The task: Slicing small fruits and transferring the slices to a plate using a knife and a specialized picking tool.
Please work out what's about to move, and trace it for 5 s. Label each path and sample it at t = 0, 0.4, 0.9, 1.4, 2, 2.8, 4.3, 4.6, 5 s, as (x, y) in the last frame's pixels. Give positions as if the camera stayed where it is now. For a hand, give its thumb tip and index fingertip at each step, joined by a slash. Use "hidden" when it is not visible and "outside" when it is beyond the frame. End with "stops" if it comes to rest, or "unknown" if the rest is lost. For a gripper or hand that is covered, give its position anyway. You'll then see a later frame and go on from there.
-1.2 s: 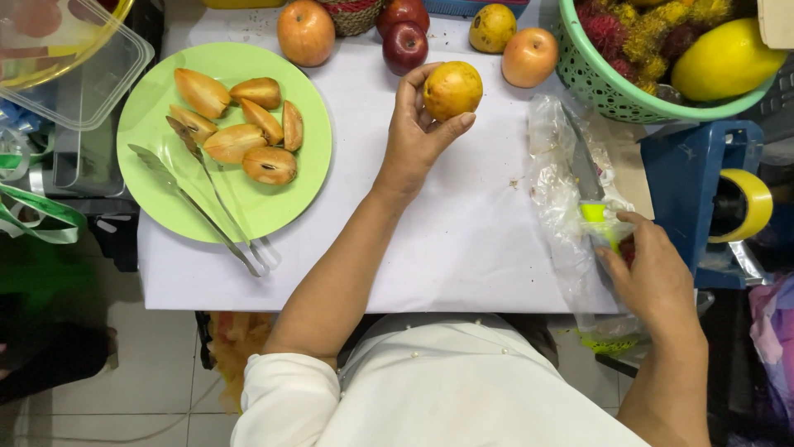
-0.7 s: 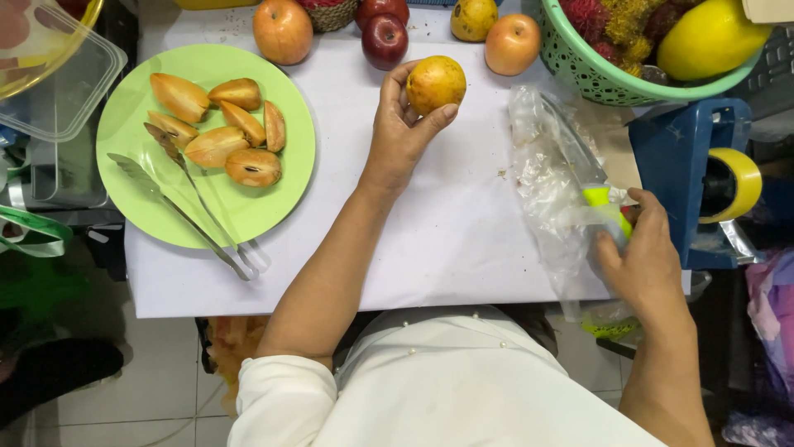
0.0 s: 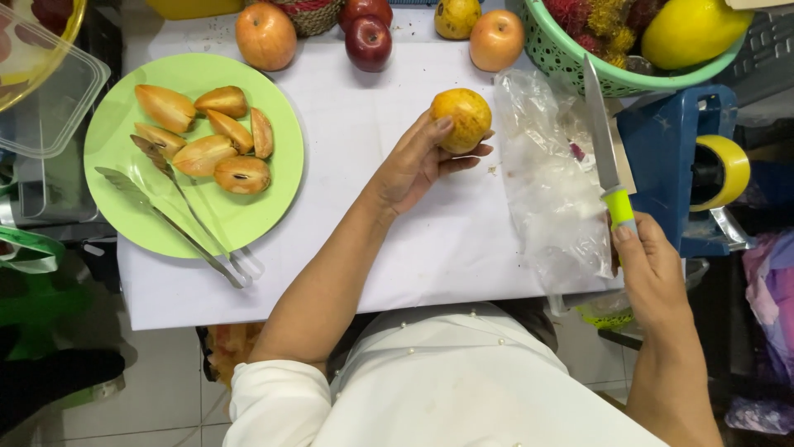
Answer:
round yellow-orange fruit: (460, 120) (425, 93) (448, 113) (456, 130) (349, 79) (267, 168) (446, 166) (447, 161) (447, 153)
knife with green and grey handle: (608, 168) (538, 200) (611, 162) (621, 137) (433, 80) (537, 198) (527, 179) (510, 180) (506, 180)
clear plastic bag: (552, 186) (528, 170) (515, 187) (513, 189) (412, 194) (396, 185) stops
left hand: (450, 119)/(472, 108) (411, 94)/(440, 88) (441, 110)/(459, 97) (458, 128)/(460, 128) (328, 77)/(360, 66) (260, 178)/(258, 135) (461, 183)/(428, 156) (461, 177)/(427, 143) (458, 178)/(430, 133)
right hand: (621, 228)/(607, 231) (561, 254)/(553, 239) (579, 231)/(613, 220) (584, 205)/(607, 195) (429, 167)/(435, 141) (555, 248)/(560, 244) (552, 225)/(544, 214) (532, 219)/(530, 192) (525, 217)/(526, 192)

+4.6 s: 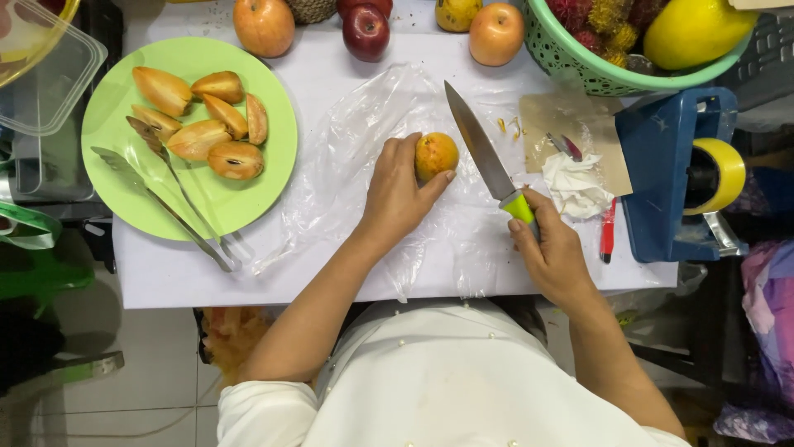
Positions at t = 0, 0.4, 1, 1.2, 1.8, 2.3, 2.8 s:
right hand: (516, 217)/(517, 190) (509, 216)/(512, 191) (498, 207)/(502, 187) stops

